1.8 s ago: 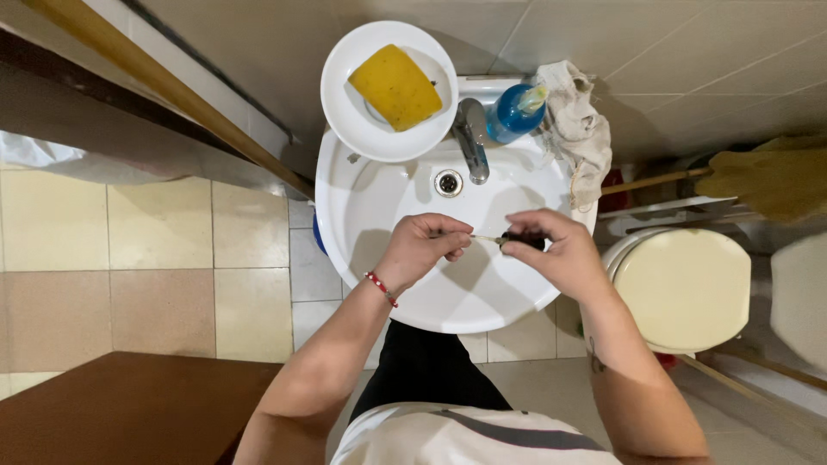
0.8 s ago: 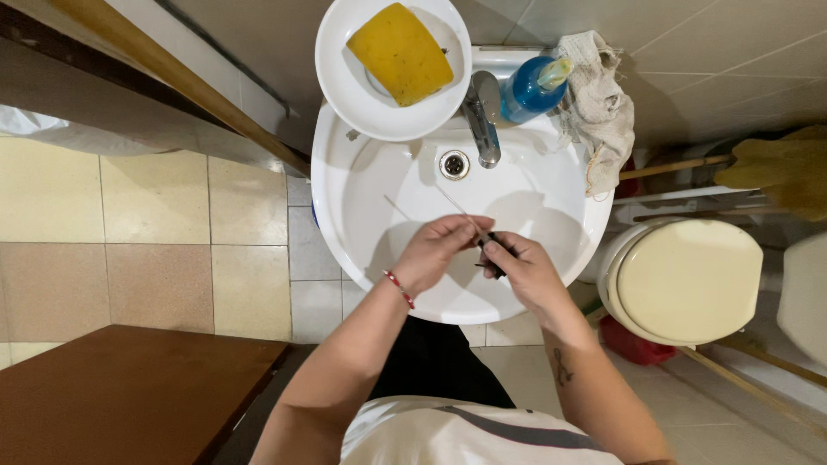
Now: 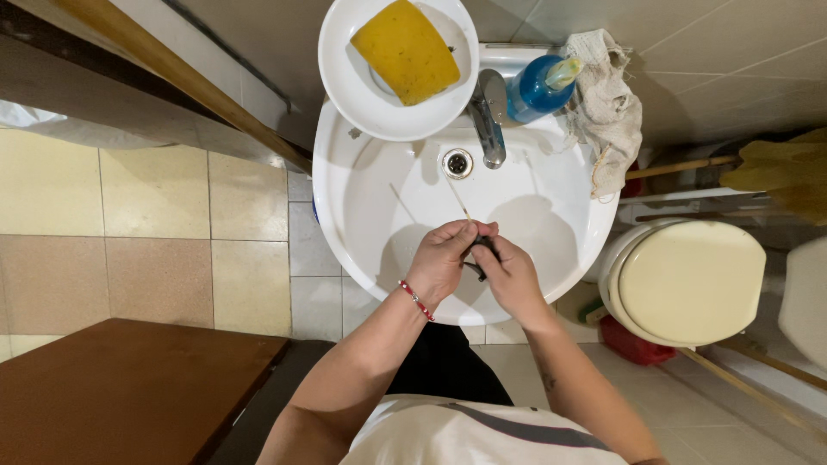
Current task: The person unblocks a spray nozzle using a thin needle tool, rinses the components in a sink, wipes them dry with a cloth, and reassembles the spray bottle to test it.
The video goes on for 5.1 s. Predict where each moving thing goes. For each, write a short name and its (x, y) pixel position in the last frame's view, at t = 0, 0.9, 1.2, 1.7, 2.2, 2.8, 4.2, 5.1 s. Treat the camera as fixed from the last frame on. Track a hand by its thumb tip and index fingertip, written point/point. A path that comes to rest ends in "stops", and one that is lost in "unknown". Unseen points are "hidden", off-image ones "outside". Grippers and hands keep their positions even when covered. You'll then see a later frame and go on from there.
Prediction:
black spray nozzle with dip tube: (479, 251) (479, 258) (485, 254) (488, 248) (494, 234) (500, 204) (523, 217) (482, 221)
left hand: (480, 230)/(493, 233) (478, 233)/(488, 235) (478, 232)/(488, 229) (475, 220)/(482, 216) (485, 205)/(488, 202) (487, 178)/(488, 174) (494, 186)/(497, 185) (489, 183)/(490, 180)
right hand: (477, 252)/(480, 266) (476, 254)/(476, 272) (472, 261)/(486, 256) (481, 254)/(494, 243) (494, 126)/(497, 103) (506, 178)/(520, 153) (515, 230)/(526, 215) (478, 236)/(489, 223)

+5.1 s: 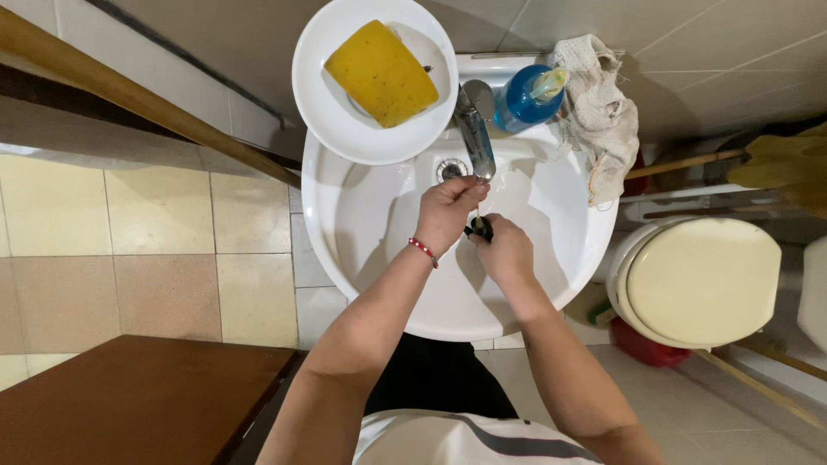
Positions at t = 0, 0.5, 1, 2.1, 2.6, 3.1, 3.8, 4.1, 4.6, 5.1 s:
black spray nozzle with dip tube: (479, 229) (479, 229) (495, 236) (509, 224) (526, 203) (513, 198) (530, 184) (556, 194) (542, 191) (543, 195)
left hand: (484, 191)/(485, 187) (481, 190)/(483, 184) (460, 206)/(447, 179) (492, 258)/(488, 262) (481, 201)/(489, 186) (488, 149)/(507, 109) (481, 175)/(498, 136) (467, 215)/(466, 190) (484, 236)/(487, 236) (483, 240)/(491, 243)
right hand: (477, 244)/(488, 230) (474, 245)/(485, 230) (506, 238)/(502, 224) (485, 216)/(499, 231) (500, 201)/(520, 193) (494, 202)/(513, 194) (501, 188)/(525, 171) (551, 174)/(547, 186) (546, 187)/(535, 179) (530, 213)/(527, 191)

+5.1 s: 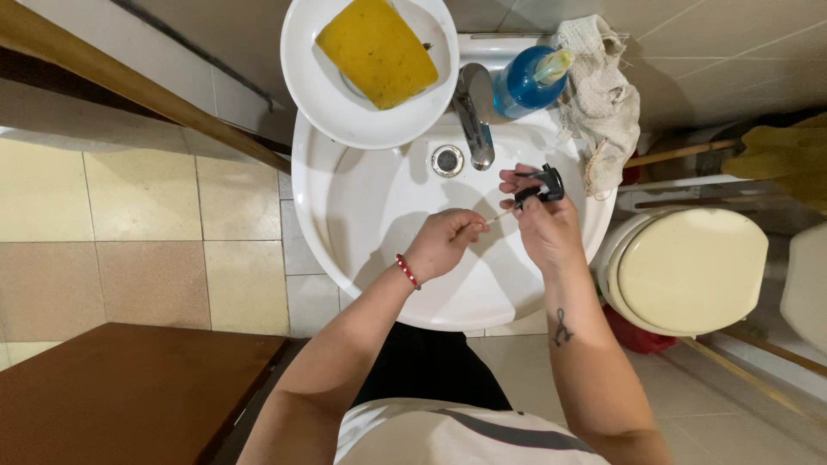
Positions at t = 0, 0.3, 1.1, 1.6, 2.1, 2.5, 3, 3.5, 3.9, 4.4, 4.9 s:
black spray nozzle with dip tube: (541, 186) (542, 194) (540, 194) (542, 194) (529, 202) (516, 213) (510, 216) (505, 208) (508, 211) (498, 213) (486, 205)
left hand: (480, 232)/(487, 235) (484, 242)/(490, 246) (480, 239)/(485, 242) (484, 241)/(489, 243) (487, 240)/(487, 228) (489, 234)/(485, 230) (488, 236)/(486, 234) (487, 228)/(484, 233) (480, 231)/(484, 237) (487, 223)/(493, 225) (483, 210)/(480, 216)
right hand: (528, 205)/(525, 183) (542, 179)/(519, 202) (534, 178)/(516, 193) (542, 182)/(519, 187) (521, 205)/(522, 204) (506, 217)/(509, 224) (500, 220)/(506, 233) (496, 225)/(500, 227) (509, 221)/(508, 232) (505, 215)/(508, 242) (507, 212)/(501, 223)

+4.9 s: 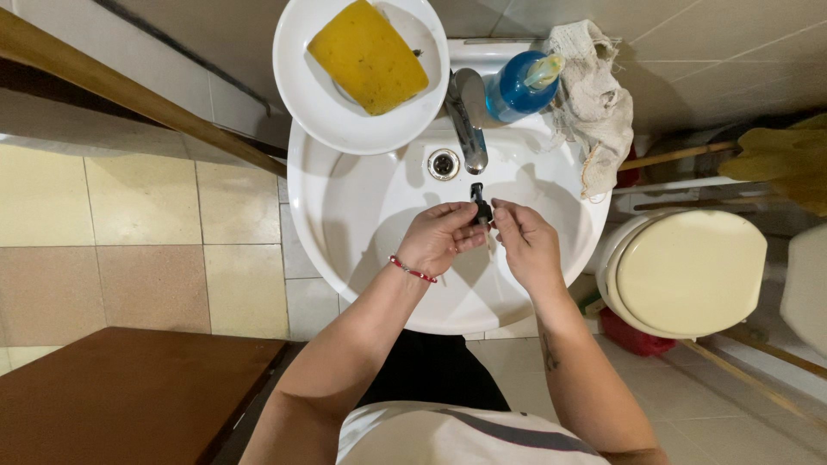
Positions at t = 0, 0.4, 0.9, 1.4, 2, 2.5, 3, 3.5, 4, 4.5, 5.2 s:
black spray nozzle with dip tube: (481, 205) (473, 203) (460, 221) (450, 232) (454, 237) (458, 244) (456, 238) (446, 222) (460, 226) stops
left hand: (478, 210)/(475, 216) (475, 213)/(468, 214) (474, 241)/(457, 198) (467, 239)/(465, 237) (471, 253)/(471, 239) (473, 262)/(467, 248) (477, 262)/(476, 239) (458, 234)/(466, 220) (462, 232)/(475, 224) stops
right hand: (501, 212)/(496, 223) (490, 233)/(481, 244) (482, 240)/(479, 257) (474, 246)/(474, 259) (476, 254)/(477, 273) (474, 258)/(480, 275) (485, 257)/(483, 258) (497, 264)/(502, 238) (494, 241)/(496, 235) (498, 234)/(497, 234) (492, 238)/(493, 237)

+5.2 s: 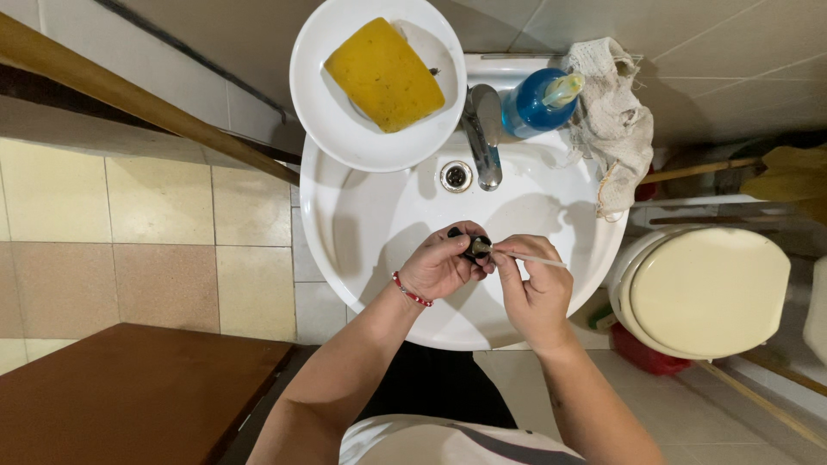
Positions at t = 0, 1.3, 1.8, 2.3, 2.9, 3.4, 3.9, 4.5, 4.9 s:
black spray nozzle with dip tube: (473, 245) (482, 247) (484, 249) (488, 249) (484, 252) (486, 255) (486, 255) (482, 264) (482, 263)
left hand: (471, 246)/(487, 241) (505, 263)/(504, 237) (505, 263)/(504, 245) (507, 264)/(504, 252) (500, 263)/(502, 257) (501, 265)/(506, 260) (501, 264)/(507, 260) (495, 263)/(504, 264) (496, 263)/(502, 265)
right hand: (501, 257)/(502, 256) (513, 250)/(515, 255) (516, 245)/(507, 253) (520, 238)/(509, 249) (504, 252)/(509, 251) (505, 252)/(514, 253) (521, 236)/(508, 252) (516, 243)/(513, 246) (520, 240)/(515, 242)

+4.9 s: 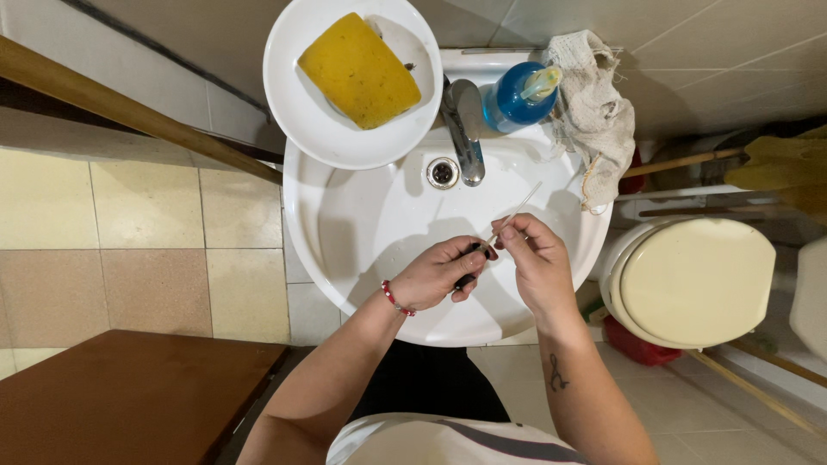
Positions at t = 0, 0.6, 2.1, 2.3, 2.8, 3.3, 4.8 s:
left hand: (483, 259)/(490, 261) (482, 258)/(491, 265) (479, 272)/(494, 256) (485, 273)/(496, 251) (491, 274)/(495, 250) (490, 264)/(489, 238) (470, 243)/(475, 244)
right hand: (507, 235)/(502, 237) (504, 232)/(500, 241) (494, 247)/(491, 250) (493, 255)/(488, 253) (494, 262)/(493, 257) (509, 248)/(507, 244) (488, 255)/(490, 240)

